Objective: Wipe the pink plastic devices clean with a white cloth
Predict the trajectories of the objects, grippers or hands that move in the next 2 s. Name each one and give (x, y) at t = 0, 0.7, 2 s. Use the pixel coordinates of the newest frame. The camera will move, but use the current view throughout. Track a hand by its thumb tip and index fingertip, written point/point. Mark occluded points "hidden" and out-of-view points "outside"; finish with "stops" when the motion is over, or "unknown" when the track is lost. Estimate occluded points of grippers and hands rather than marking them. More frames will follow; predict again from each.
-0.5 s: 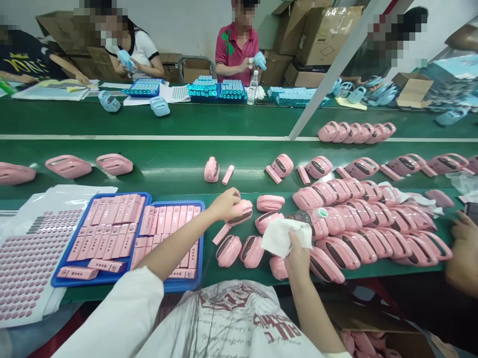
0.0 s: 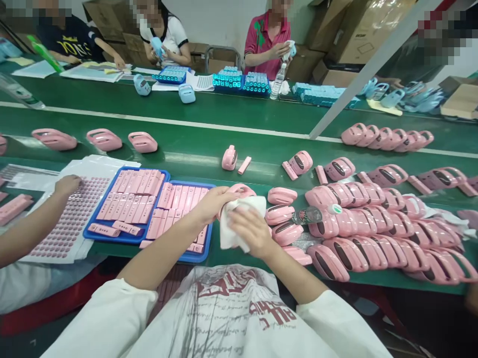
white cloth: (239, 221) (288, 219) hidden
pink speaker with handle: (238, 197) (248, 235) (245, 196)
left hand: (244, 197)/(237, 200) (248, 203)/(229, 210) (232, 188)/(239, 183)
right hand: (234, 235)/(224, 224) (274, 244)/(263, 210) unknown

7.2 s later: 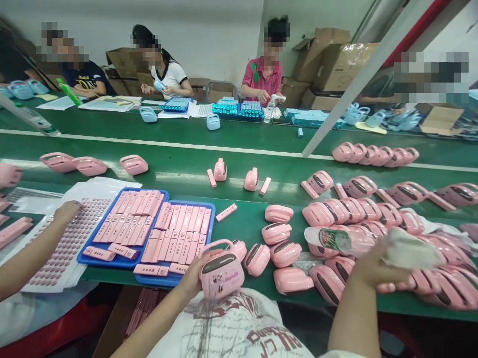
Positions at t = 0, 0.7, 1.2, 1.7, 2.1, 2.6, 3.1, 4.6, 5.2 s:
white cloth: hidden (330, 211) (249, 235) (233, 243) (271, 223) (269, 227) (240, 238) hidden hidden
pink speaker with handle: (221, 272) (234, 235) (233, 240) (235, 223) (237, 242) (235, 223) (231, 220) (195, 172) (195, 172)
left hand: (215, 251)/(223, 251) (225, 227)/(231, 217) (229, 224)/(234, 207) (224, 216)/(235, 212) (210, 227)/(232, 216) (216, 204)/(230, 200) (221, 217)/(235, 213) (186, 191)/(177, 184) (169, 209)/(165, 208)

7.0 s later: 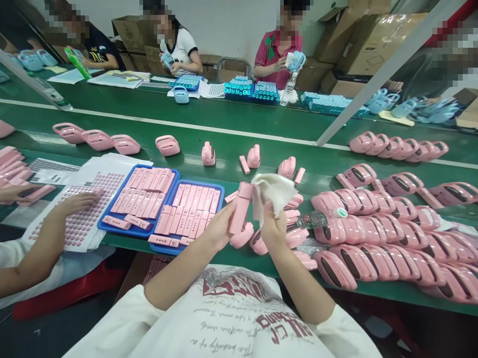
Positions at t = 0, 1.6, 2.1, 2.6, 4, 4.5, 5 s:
white cloth: (272, 193) hidden hidden hidden (269, 196) (237, 209) (258, 214)
pink speaker with handle: (167, 145) (167, 145) (176, 141) (186, 143) (237, 197) hidden hidden
small pink microphone: (240, 208) (203, 158) (214, 161) stops
left hand: (240, 200)/(245, 210) (205, 160)/(202, 161) (174, 146)/(173, 143) (174, 151)/(177, 149) (223, 197)/(234, 201) unknown

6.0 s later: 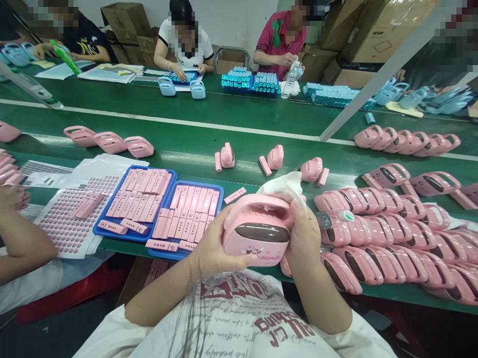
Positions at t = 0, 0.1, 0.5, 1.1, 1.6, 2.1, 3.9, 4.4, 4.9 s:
white cloth: (284, 186) (280, 185) (271, 191) (254, 193) (263, 185) (234, 204) hidden hidden hidden
pink speaker with handle: (258, 232) (256, 230) (257, 233) (235, 214) (238, 209) (240, 200) (199, 145) (207, 148) (207, 148)
small pink microphone: hidden hidden hidden hidden hidden hidden hidden (179, 197) (187, 191)
left hand: (255, 257)/(248, 203) (256, 258)/(248, 201) (256, 274)/(247, 201) (247, 232)/(232, 190) (221, 193)/(236, 193) (221, 195)/(233, 195) (206, 160)/(197, 149) (183, 196)/(178, 195) (186, 195)/(185, 195)
right hand: (290, 199)/(275, 193) (290, 195)/(275, 191) (287, 190)/(270, 191) (271, 212)/(257, 200) (270, 200)/(264, 188) (225, 234)/(226, 236) unknown

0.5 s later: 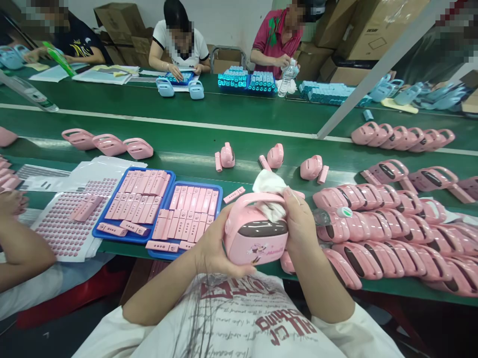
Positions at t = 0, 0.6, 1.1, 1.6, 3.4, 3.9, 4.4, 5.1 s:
white cloth: (270, 189) (253, 192) (262, 184) (233, 203) hidden hidden hidden (246, 209)
pink speaker with handle: (256, 231) (234, 212) (237, 208) (239, 199) (197, 146) (205, 149) stops
small pink microphone: hidden hidden hidden hidden hidden (178, 199) (187, 192) (230, 225)
left hand: (256, 272)/(246, 200) (247, 231)/(231, 190) (220, 193)/(235, 193) (220, 195)/(233, 194) (204, 160)/(195, 150) (182, 197)/(177, 196) (185, 196)/(184, 196) (215, 209)/(239, 208)
right hand: (285, 188)/(268, 190) (270, 210)/(256, 198) (269, 198)/(263, 187) (225, 234)/(226, 236) unknown

